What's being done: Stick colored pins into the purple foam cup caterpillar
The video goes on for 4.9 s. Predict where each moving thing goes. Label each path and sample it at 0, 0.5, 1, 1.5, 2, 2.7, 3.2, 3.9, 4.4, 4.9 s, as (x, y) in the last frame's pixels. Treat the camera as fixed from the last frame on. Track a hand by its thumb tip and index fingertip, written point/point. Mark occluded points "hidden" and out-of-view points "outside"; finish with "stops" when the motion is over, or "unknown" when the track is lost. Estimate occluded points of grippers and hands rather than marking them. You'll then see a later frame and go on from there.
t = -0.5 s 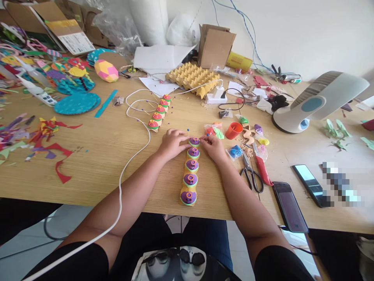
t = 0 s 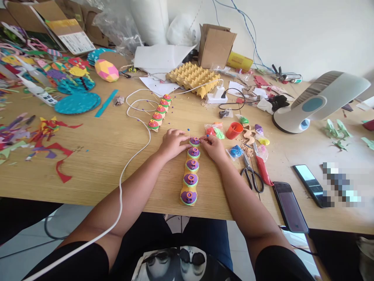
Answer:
purple foam cup caterpillar: (192, 170) (192, 170) (192, 170) (192, 170) (192, 170) (192, 170) (192, 170) (193, 162) stops
blue-headed pin: (206, 137) (207, 138) (209, 136) (210, 139) (209, 139) (219, 133) (225, 134) (217, 135) (212, 136) (198, 141)
left hand: (191, 145)/(191, 138) (192, 145)/(191, 138) (191, 145)/(191, 138) (191, 145)/(191, 137) (191, 145)/(191, 137) (183, 142)/(185, 139) (188, 146)/(187, 145) (187, 139)/(185, 137) (185, 140)/(187, 139) (198, 143)/(199, 138)
right hand: (200, 140)/(199, 141) (202, 139)/(201, 140) (204, 140)/(203, 135) (204, 140)/(205, 143) (204, 140)/(203, 139) (220, 137)/(217, 132) (222, 132)/(224, 130) (217, 132)/(219, 132) (210, 133)/(212, 135) (198, 142)/(201, 144)

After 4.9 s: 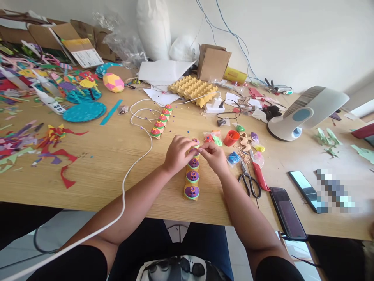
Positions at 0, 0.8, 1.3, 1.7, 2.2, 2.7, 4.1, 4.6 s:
left hand: (198, 149)/(199, 145) (197, 154)/(200, 150) (197, 155)/(200, 152) (196, 154)/(197, 152) (194, 150)/(196, 149) (194, 149)/(198, 146) (194, 147)/(193, 149) (194, 147)/(193, 148)
right hand: (198, 149)/(200, 151) (198, 152)/(199, 154) (199, 153)/(201, 157) (198, 150)/(200, 154) (206, 143)/(207, 147) (200, 148)/(202, 151) (235, 135)/(233, 136) (236, 138)/(237, 136)

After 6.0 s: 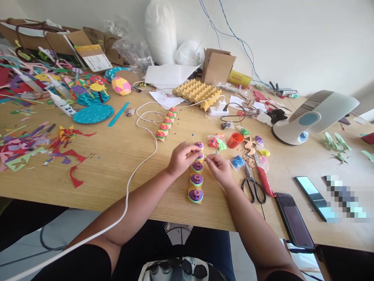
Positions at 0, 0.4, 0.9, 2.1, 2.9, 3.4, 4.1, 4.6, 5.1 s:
blue-headed pin: (199, 151) (199, 153) (197, 153) (189, 141) (185, 146) stops
left hand: (201, 153)/(200, 151) (202, 154)/(201, 152) (200, 153)/(199, 155) (193, 146)/(191, 147) (191, 150)/(187, 149) (191, 151)/(187, 150) stops
right hand: (206, 158)/(206, 162) (205, 160)/(203, 164) (203, 162)/(203, 168) (208, 156)/(206, 156) (204, 162)/(203, 154) stops

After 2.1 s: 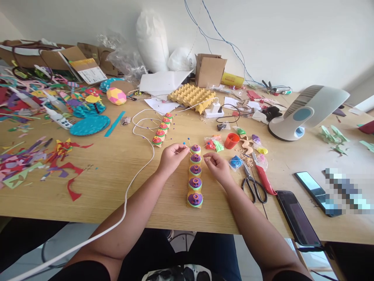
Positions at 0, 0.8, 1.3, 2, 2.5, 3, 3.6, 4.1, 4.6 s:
blue-headed pin: (185, 145) (182, 150) (181, 151) stops
left hand: (190, 150)/(188, 150) (188, 154)/(184, 153) (188, 154)/(184, 154) (187, 155)/(185, 155) stops

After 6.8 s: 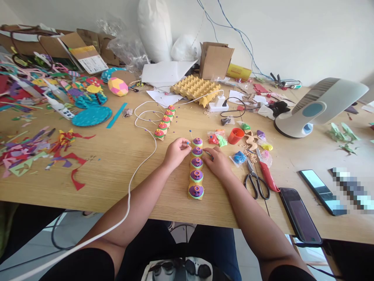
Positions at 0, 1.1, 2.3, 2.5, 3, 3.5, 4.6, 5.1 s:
right hand: (203, 157)/(202, 150) (203, 157)/(202, 150) (211, 157)/(206, 151) (208, 155)/(205, 149) (203, 157)/(202, 149) stops

